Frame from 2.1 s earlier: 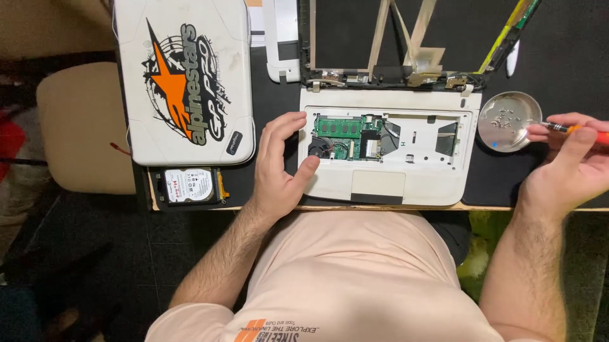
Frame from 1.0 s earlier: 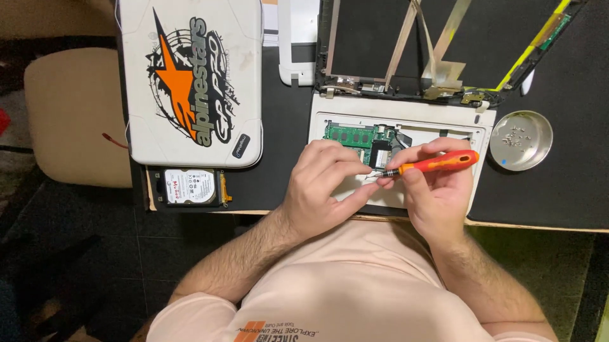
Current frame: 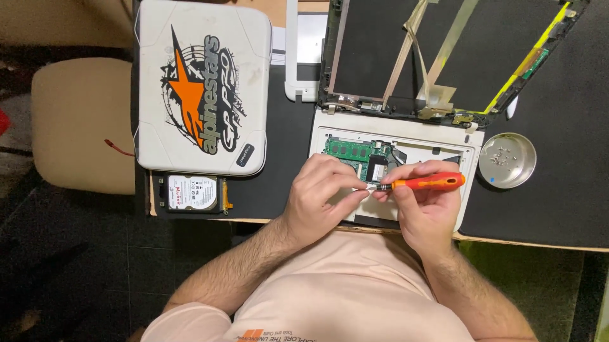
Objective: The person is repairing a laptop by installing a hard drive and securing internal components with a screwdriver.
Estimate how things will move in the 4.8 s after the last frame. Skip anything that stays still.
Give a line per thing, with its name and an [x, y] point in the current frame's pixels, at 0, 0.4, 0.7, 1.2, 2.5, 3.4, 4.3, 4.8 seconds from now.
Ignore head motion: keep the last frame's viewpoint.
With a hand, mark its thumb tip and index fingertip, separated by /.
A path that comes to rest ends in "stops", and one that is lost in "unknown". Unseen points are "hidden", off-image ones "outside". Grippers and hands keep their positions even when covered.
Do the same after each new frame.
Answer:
red and orange screwdriver: [419, 183] [415, 179] [382, 171] [366, 180] [496, 218] [486, 212] [463, 209] [462, 210]
left hand: [367, 189]/[366, 186] [339, 184]/[335, 178] [326, 184]/[325, 186] [329, 184]/[327, 185] [333, 178]/[319, 186] [337, 180]/[321, 185] stops
right hand: [399, 186]/[420, 172] [396, 184]/[439, 152] [366, 179]/[403, 145] [358, 185]/[377, 166] [475, 216]/[534, 231] [464, 209]/[506, 218] [466, 213]/[498, 239] [478, 226]/[494, 225]

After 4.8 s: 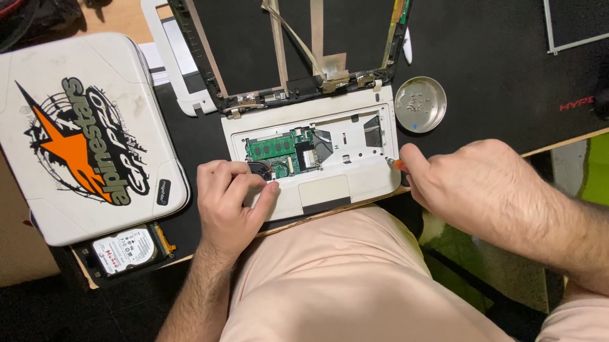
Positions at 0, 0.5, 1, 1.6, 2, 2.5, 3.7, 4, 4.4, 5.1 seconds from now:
red and orange screwdriver: [400, 164] [402, 162] [396, 161] [394, 160] [393, 161] [394, 162] [399, 158] [398, 160] [479, 115] [469, 88]
left hand: [273, 178]/[261, 186] [275, 178]/[262, 185] [276, 177]/[263, 185] [273, 175]/[263, 184] [274, 175]/[264, 184] [274, 176]/[264, 185] [276, 177]/[264, 184] [276, 178]/[263, 184] [307, 214]/[280, 191] [311, 223]/[278, 190]
right hand: [417, 174]/[429, 168] [405, 162]/[427, 160] [394, 160]/[430, 169] [430, 167]/[419, 168] [423, 168]/[418, 172] [423, 163]/[420, 170] [407, 163]/[422, 157] [406, 161]/[429, 160] [471, 115]/[467, 108] [464, 112]/[468, 129]

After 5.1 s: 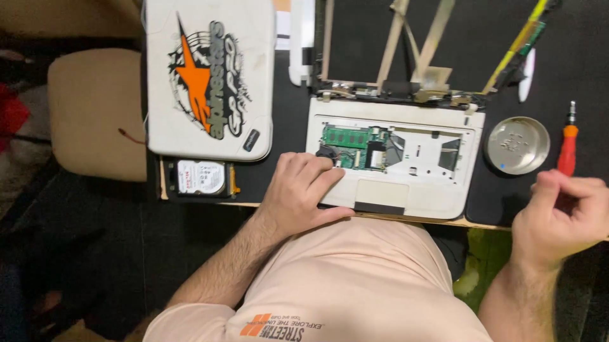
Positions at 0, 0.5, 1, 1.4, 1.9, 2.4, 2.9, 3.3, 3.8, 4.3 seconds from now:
hard drive in black caddy: [201, 178] [207, 183] [214, 193] [254, 199] [364, 191] [370, 191] [371, 188] [396, 182] [409, 191] [402, 196]
left hand: [357, 213]/[339, 173] [248, 187]/[205, 174] [234, 214]/[200, 169] [275, 215]/[246, 172] [363, 212]/[351, 139] [367, 224]/[360, 165] [371, 220]/[350, 169] [393, 240]/[409, 231] [391, 225]/[380, 162] [392, 227]/[388, 152]
right hand: [554, 166]/[551, 185] [400, 198]/[401, 207] [333, 195]/[330, 191] [324, 220]/[321, 184] [373, 208]/[382, 166] [375, 211]/[381, 169] [378, 204]/[392, 179] [421, 204]/[397, 183] [395, 210]/[418, 163] [389, 210]/[401, 169]

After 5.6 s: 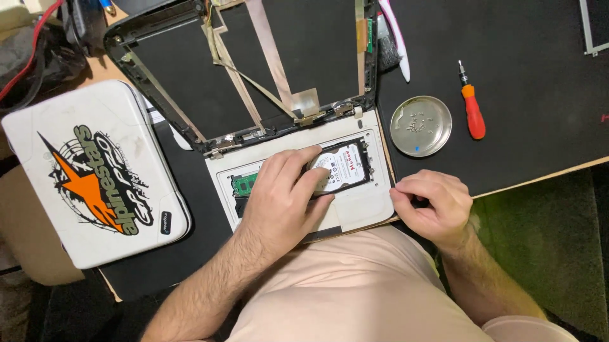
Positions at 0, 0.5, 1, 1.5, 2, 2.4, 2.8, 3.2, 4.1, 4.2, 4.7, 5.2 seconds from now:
red and orange screwdriver: [472, 105] [472, 105] [472, 105] [472, 105] [472, 105] [472, 105] [472, 105] [472, 105] [531, 113] [536, 115] [498, 121] [483, 124]
left hand: [328, 191]/[323, 173] [335, 190]/[329, 171] [332, 184]/[331, 169] [324, 188]/[316, 159] [298, 193]/[290, 181] [299, 195]/[295, 181] [299, 196]/[296, 181] [302, 197]/[298, 180] [348, 208]/[337, 180] [350, 205]/[339, 176] [349, 206]/[337, 178] [349, 203]/[327, 186]
right hand: [390, 181]/[396, 187] [387, 181]/[388, 184] [386, 181]/[387, 184] [387, 181]/[388, 184] [312, 183]/[304, 177] [311, 177]/[316, 172] [311, 183]/[305, 173] [314, 188]/[304, 172] [552, 104]/[550, 100] [583, 109]/[559, 102] [475, 115]/[520, 105] [468, 120]/[512, 104]

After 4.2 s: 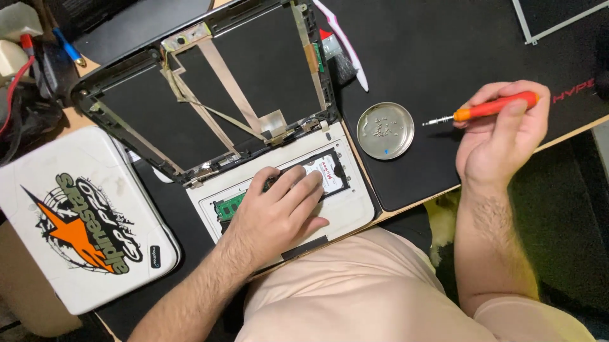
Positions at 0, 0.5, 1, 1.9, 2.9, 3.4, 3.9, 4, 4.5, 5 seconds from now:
red and orange screwdriver: [485, 109] [453, 118] [440, 122] [436, 117] [452, 121] [433, 124] [458, 126] [479, 121] [425, 149] [428, 149]
left hand: [331, 215]/[316, 190] [330, 217]/[315, 191] [329, 214]/[307, 200] [329, 210]/[310, 198] [325, 203]/[314, 195] stops
right hand: [521, 99]/[504, 94] [433, 115]/[470, 102] [426, 121]/[462, 102] [424, 116]/[456, 95] [438, 117]/[508, 87] [419, 124]/[454, 102] [444, 123]/[500, 88] [474, 119]/[504, 81] [375, 172]/[418, 140] [379, 170]/[423, 141]

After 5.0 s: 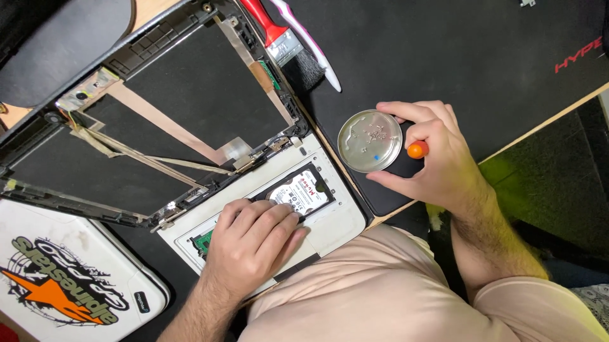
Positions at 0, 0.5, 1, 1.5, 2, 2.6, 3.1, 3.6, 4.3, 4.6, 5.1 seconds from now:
red and orange screwdriver: [417, 149] [480, 127] [438, 142] [430, 139] [440, 135] [327, 211] [323, 216] [313, 215] [274, 196] [267, 200] [262, 213]
left hand: [308, 224]/[295, 220] [309, 224]/[296, 219] [308, 224]/[296, 219] [307, 224]/[294, 220] [300, 233]/[289, 227] [273, 231]/[268, 224] [272, 229]/[270, 226] [270, 243]/[249, 232] [289, 239]/[275, 214] stops
right hand: [366, 174]/[410, 143] [469, 128]/[474, 123] [408, 139]/[438, 130] [401, 134]/[430, 130] [411, 133]/[444, 122] [313, 220]/[329, 192] [307, 224]/[321, 200] [300, 222]/[327, 197] [266, 200]/[273, 184] [261, 203]/[266, 192] [259, 208]/[257, 211]

